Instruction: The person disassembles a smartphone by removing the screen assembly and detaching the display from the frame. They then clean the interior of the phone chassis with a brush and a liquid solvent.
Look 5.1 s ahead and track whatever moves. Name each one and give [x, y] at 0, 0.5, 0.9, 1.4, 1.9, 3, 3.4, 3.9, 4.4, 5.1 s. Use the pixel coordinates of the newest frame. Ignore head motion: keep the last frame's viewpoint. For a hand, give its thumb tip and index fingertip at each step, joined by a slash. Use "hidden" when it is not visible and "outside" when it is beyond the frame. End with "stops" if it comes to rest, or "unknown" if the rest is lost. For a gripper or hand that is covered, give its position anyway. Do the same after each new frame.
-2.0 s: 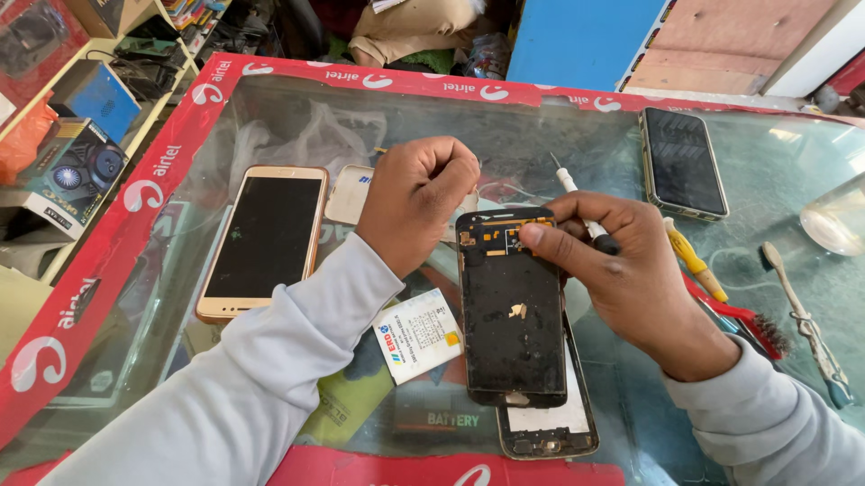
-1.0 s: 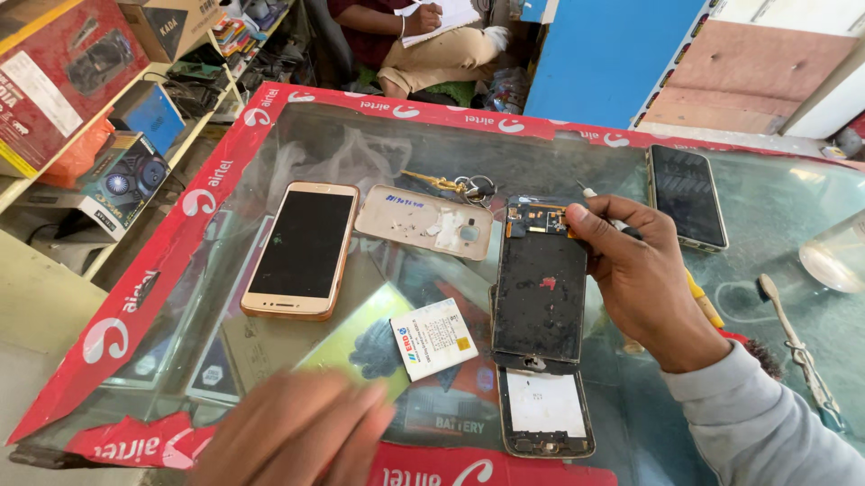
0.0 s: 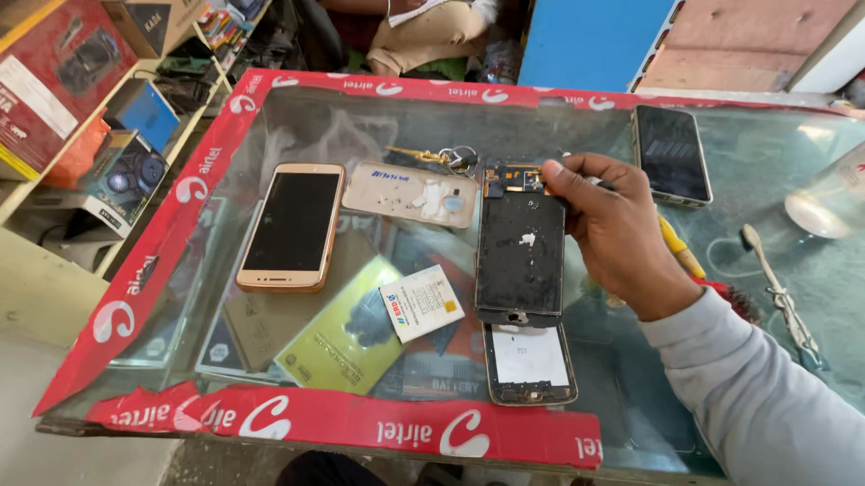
phone display panel with orange flex cable: [522, 244] [505, 235] [497, 232] [491, 228] [477, 229] [485, 232] [483, 231] [479, 231] [480, 232] [483, 238]
white screwdriver with black cap: [589, 178] [559, 179] [542, 169] [535, 168] [525, 169] [514, 156] [514, 157] [518, 162] [524, 163] [526, 166]
left hand: [290, 392]/[273, 439] [476, 117]/[486, 134] [491, 174]/[492, 166] [460, 178]/[483, 164] [451, 185]/[474, 165] [471, 190]/[477, 167] [459, 156]/[471, 158] [455, 151]/[469, 157] [458, 160]/[471, 157] [461, 168]/[473, 159]
right hand: [554, 163]/[546, 175] [528, 167]/[520, 178] [520, 169]/[513, 180] [507, 182]/[506, 180] [508, 174]/[500, 180] [506, 173]/[501, 166] [517, 170]/[505, 155] [511, 188]/[507, 163] [511, 185]/[511, 162] [523, 179]/[516, 168]

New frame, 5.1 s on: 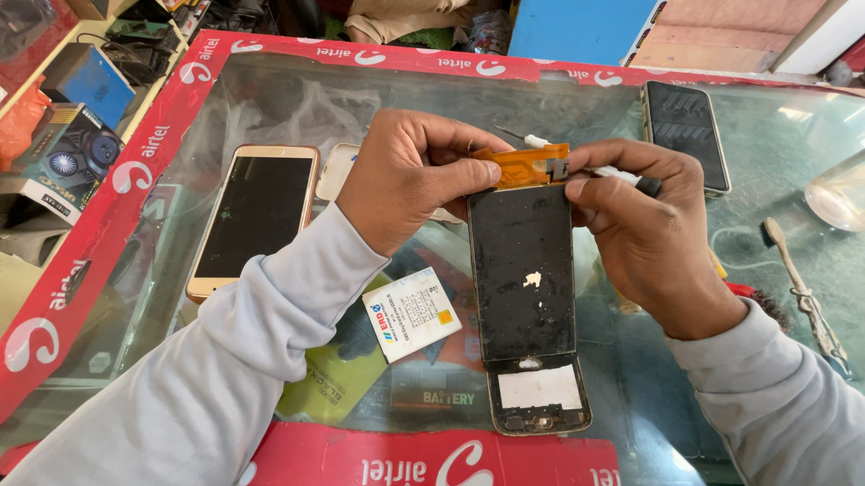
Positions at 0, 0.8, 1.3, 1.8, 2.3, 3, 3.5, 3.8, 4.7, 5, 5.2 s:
phone display panel with orange flex cable: [523, 273] [521, 276] [517, 278] [531, 282] [544, 276] [549, 270] [554, 268] [548, 265] [528, 264] stops
white screwdriver with black cap: [588, 165] [585, 163] [579, 173] [567, 173] [606, 169] [629, 169] [633, 168] [632, 167] [602, 168] [606, 164] [606, 161]
silver reflective sheet with black backing: hidden hidden [507, 286] [497, 291] [492, 266] [454, 254] [468, 266] [439, 238] [430, 277] [433, 282] [432, 285]
left hand: [493, 168]/[509, 155] [493, 166]/[509, 155] [503, 172]/[485, 142] [513, 220]/[544, 200] [489, 197]/[501, 179] [444, 171]/[453, 159] [422, 170]/[444, 157] [440, 140]/[452, 138] [506, 183]/[495, 194] [496, 204]/[495, 196] [494, 223]/[494, 207]
right hand: [582, 184]/[571, 168] [569, 197]/[567, 164] [539, 223]/[545, 168] [542, 210]/[551, 177] [577, 172]/[576, 163] [595, 165]/[591, 163] [602, 162]/[588, 161] [603, 160]/[590, 161] [586, 164]/[566, 163] stops

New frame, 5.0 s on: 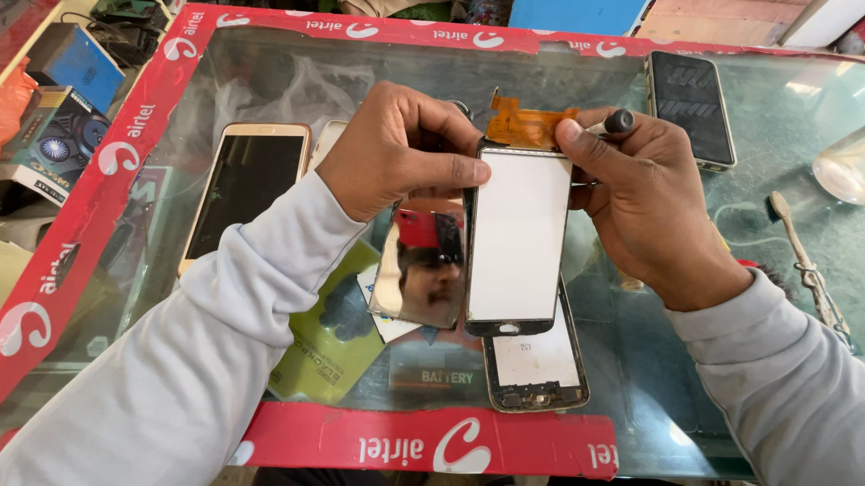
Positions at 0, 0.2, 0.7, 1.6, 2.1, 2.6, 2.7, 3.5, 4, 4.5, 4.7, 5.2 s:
phone display panel with orange flex cable: [518, 236] [521, 238] [529, 233] [517, 206] [506, 183] [498, 188] [497, 189] [497, 178] [497, 180] [497, 180] [503, 177] [467, 140]
white screwdriver with black cap: [597, 128] [597, 125] [609, 119] [625, 133] [599, 135] [584, 137] [584, 137] [582, 120] [584, 121] [587, 123] [594, 126] [590, 129]
silver reflective sheet with black backing: [420, 254] [419, 257] [436, 268] [433, 259] [442, 258] [441, 265] [452, 281] [492, 284] [499, 287] [496, 283] [479, 286] [494, 265]
left hand: [483, 171]/[483, 164] [482, 191]/[483, 176] [477, 228]/[499, 187] [472, 183]/[489, 156] [455, 167]/[469, 90] [465, 183]/[491, 107] [475, 183]/[497, 102] [508, 209]/[517, 96] [504, 210]/[518, 97] [509, 208]/[515, 94] [510, 197]/[498, 64] [482, 142]/[459, 95]
right hand: [573, 125]/[557, 135] [573, 125]/[557, 135] [584, 118]/[561, 136] [594, 113]/[598, 128] [566, 165]/[591, 131] [550, 172]/[581, 143] [546, 174]/[578, 146] [544, 169]/[585, 148] [542, 169]/[583, 149] [545, 173]/[587, 149] [558, 163]/[593, 140] [557, 156]/[589, 146]

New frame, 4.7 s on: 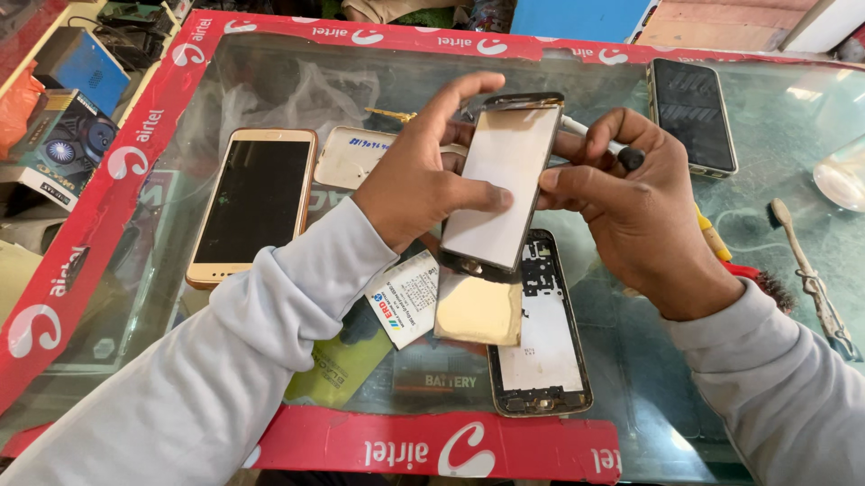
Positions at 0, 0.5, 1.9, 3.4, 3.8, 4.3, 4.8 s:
phone display panel with orange flex cable: [501, 186] [466, 151] [429, 98] [434, 92] stops
white screwdriver with black cap: [589, 138] [585, 141] [623, 145] [625, 142] [627, 133] [642, 115] [635, 123]
silver reflective sheet with black backing: [478, 292] [493, 271] [509, 209] [529, 210] stops
left hand: [508, 206]/[497, 77] [481, 152]/[459, 106] [453, 127]/[439, 93] [456, 122]/[438, 82] stops
right hand: [555, 173]/[588, 151] [554, 166]/[584, 157] [624, 143]/[611, 147] [622, 136]/[610, 145] [628, 129]/[617, 135] [642, 115]/[636, 124] [640, 117]/[635, 126]

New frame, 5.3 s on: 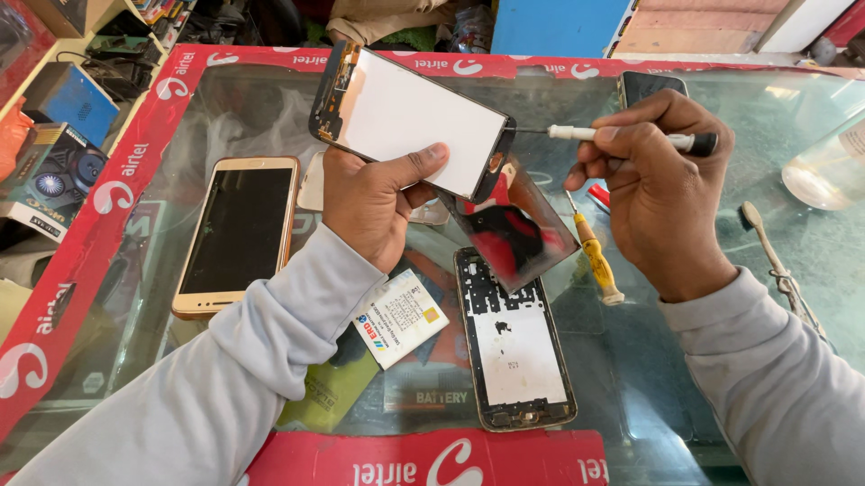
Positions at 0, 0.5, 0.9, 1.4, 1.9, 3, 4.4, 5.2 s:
white screwdriver with black cap: [614, 136] [597, 152] [610, 152] [601, 152] [608, 151] [576, 178] [583, 170] [587, 172]
right hand: [616, 131]/[613, 145] [601, 147]/[595, 155] [618, 143]/[613, 150] [609, 143]/[603, 151] [611, 144]/[606, 152] [578, 173]/[568, 177] stops

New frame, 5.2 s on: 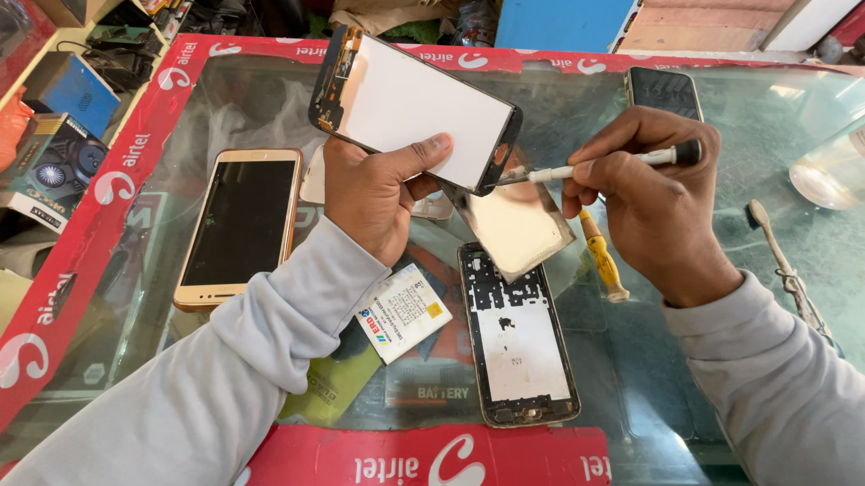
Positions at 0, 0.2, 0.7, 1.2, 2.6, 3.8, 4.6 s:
white screwdriver with black cap: [599, 167] [592, 173] [593, 174] [601, 157] [620, 143] [629, 143] [626, 149]
right hand: [593, 167]/[583, 169] [593, 170]/[579, 174] [589, 173]/[577, 175] [600, 149]/[589, 158] [616, 140]/[604, 154] [624, 140]/[611, 155] [624, 141]/[612, 155]

